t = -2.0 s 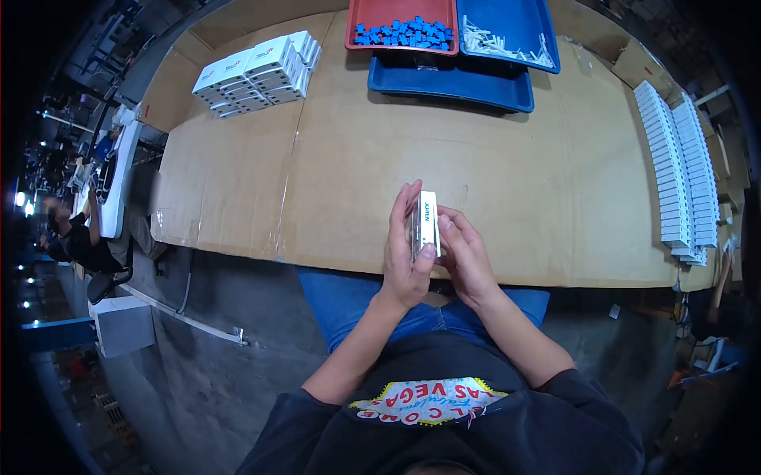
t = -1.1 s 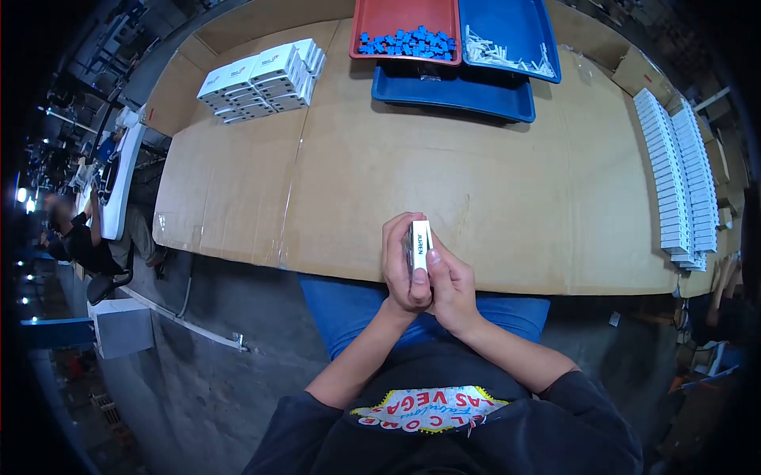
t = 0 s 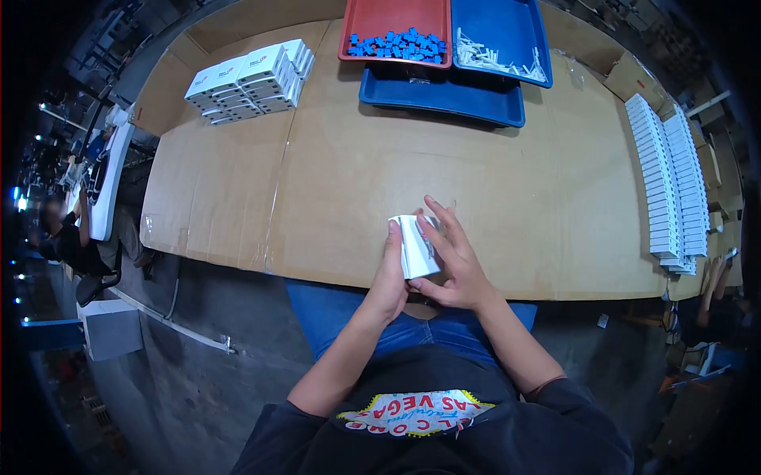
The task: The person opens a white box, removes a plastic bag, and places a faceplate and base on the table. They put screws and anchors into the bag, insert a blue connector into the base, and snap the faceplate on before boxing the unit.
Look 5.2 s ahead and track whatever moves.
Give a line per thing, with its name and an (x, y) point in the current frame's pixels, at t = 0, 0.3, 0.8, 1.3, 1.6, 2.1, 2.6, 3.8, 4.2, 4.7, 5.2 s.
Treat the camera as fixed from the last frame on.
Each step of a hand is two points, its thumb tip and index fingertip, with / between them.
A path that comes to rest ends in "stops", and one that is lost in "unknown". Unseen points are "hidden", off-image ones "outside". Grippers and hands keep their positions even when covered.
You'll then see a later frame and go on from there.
white square plastic base: (402, 247) (411, 242) (434, 215) (413, 206) (411, 187) (413, 173) (414, 180) (406, 171) (408, 186) (413, 188) (429, 197)
flat white square faceplate: (417, 247) (426, 246) (445, 213) (427, 207) (428, 189) (426, 175) (427, 182) (418, 178) (422, 184) (425, 190) (439, 205)
left hand: (388, 219)/(423, 212) (401, 219)/(436, 222) (442, 235)/(423, 198) (416, 204)/(420, 194) (414, 181)/(421, 176) (415, 169)/(428, 177) (411, 175)/(432, 189) (401, 169)/(402, 146) (401, 177)/(405, 149) (411, 187)/(411, 149) (433, 201)/(425, 151)
right hand: (411, 283)/(416, 220) (412, 286)/(422, 216) (466, 228)/(440, 189) (435, 237)/(432, 198) (437, 218)/(435, 183) (440, 193)/(435, 164) (440, 202)/(434, 174) (417, 213)/(422, 172) (425, 217)/(426, 177) (445, 186)/(422, 182) (444, 192)/(422, 191)

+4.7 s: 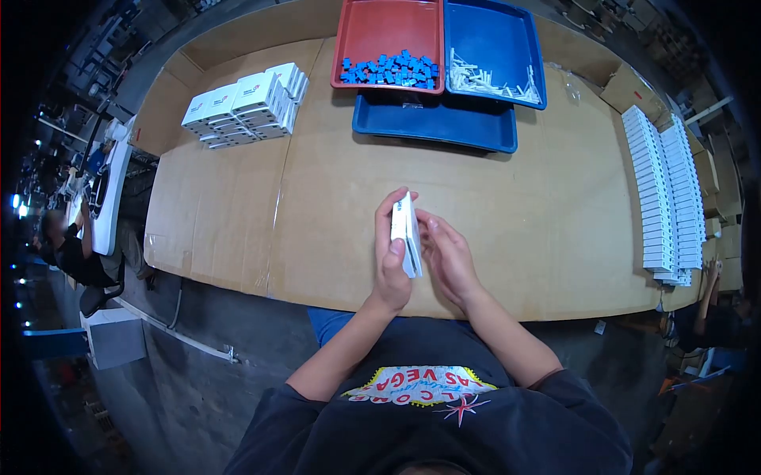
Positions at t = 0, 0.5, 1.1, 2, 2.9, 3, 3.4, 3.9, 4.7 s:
white square plastic base: (402, 232) (419, 236) (412, 231) (401, 234) (406, 251) (409, 252) (413, 232) (403, 212) (403, 212)
flat white square faceplate: (413, 235) (427, 244) (421, 233) (413, 237) (419, 256) (421, 256) (478, 191) (467, 248) (447, 208)
left hand: (397, 237)/(401, 192) (417, 253)/(414, 193) (428, 244)/(405, 198) (404, 256)/(395, 202) (393, 223)/(430, 223) (393, 223)/(431, 224) (377, 211)/(411, 198) (385, 274)/(392, 248) (411, 250)/(405, 223)
right hand: (434, 221)/(413, 215) (433, 227)/(413, 226) (416, 237)/(416, 215) (415, 239)/(408, 214) (407, 285)/(407, 228) (409, 286)/(410, 230) (461, 214)/(474, 180) (457, 283)/(462, 269) (445, 180)/(449, 179)

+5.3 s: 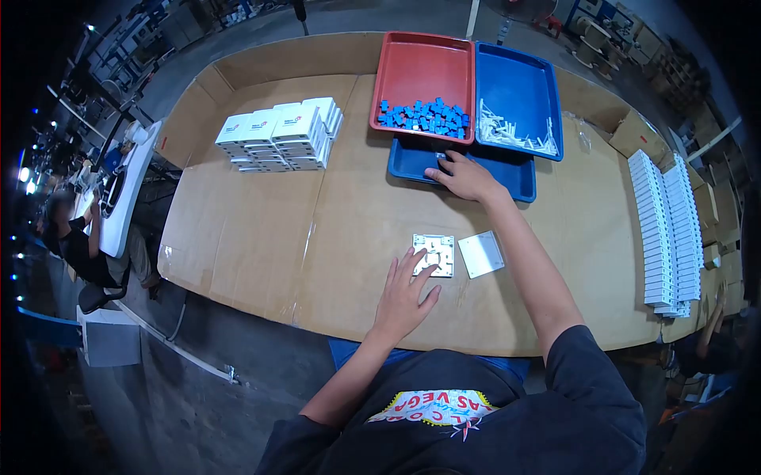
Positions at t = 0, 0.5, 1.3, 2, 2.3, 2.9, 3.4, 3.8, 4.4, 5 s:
small clear plastic bag: (442, 157) (459, 175) (443, 275) (449, 279) (446, 278) (437, 281) (437, 289) (449, 285) (442, 300) (443, 305)
left hand: (436, 291)/(435, 267) (431, 284)/(426, 259) (434, 264)/(443, 265) (440, 274)/(446, 269) (437, 275)/(443, 269) (446, 285)/(433, 251) (451, 298)/(444, 271) (445, 285)/(451, 286) (434, 281)/(454, 277) (438, 284)/(455, 295)
right hand: (429, 172)/(445, 162) (470, 176)/(470, 177) (460, 268)/(454, 264) (460, 277)/(457, 267) (456, 276)/(452, 268) (454, 276)/(448, 273) (451, 279)/(447, 278) (462, 273)/(450, 273) (456, 271)/(442, 283) (448, 282)/(439, 295)

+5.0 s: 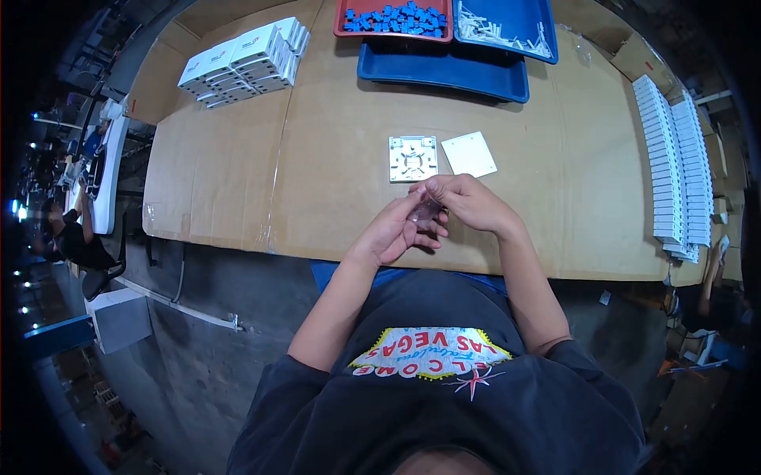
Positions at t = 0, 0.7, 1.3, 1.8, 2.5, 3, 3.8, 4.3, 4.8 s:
small clear plastic bag: (426, 211) (427, 205) (417, 199) (421, 197) stops
white plastic wall anchor: hidden hidden hidden (506, 31) (459, 155) (452, 178) (427, 184) hidden hidden
left hand: (418, 187)/(439, 201) (411, 186)/(442, 204) (403, 178)/(440, 191) (403, 180)/(440, 193) (411, 178)/(447, 184) (411, 177)/(442, 188) (415, 183)/(440, 188) stops
right hand: (427, 181)/(421, 200) (443, 174)/(424, 175) (527, 37)/(524, 32) (503, 23)/(503, 18) (461, 154)/(456, 147) (445, 186)/(443, 179) (425, 182)/(426, 195) (417, 187)/(427, 203) (418, 186)/(428, 205)

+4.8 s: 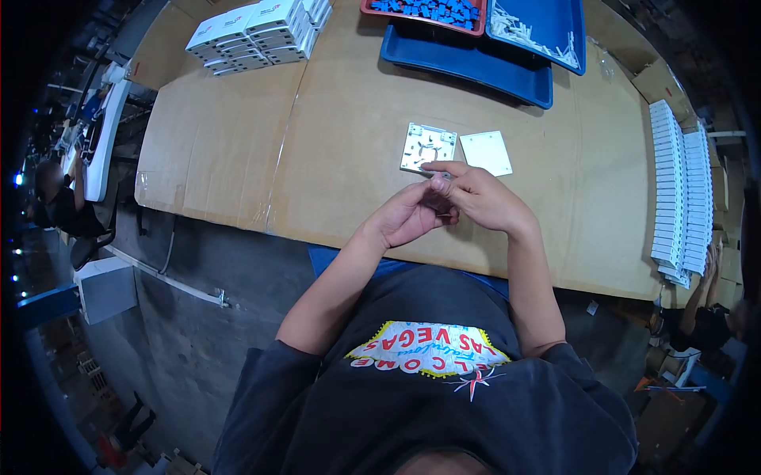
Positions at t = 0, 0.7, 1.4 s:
right hand: (436, 180)/(442, 200) (540, 48)/(536, 40) (525, 28)/(525, 24)

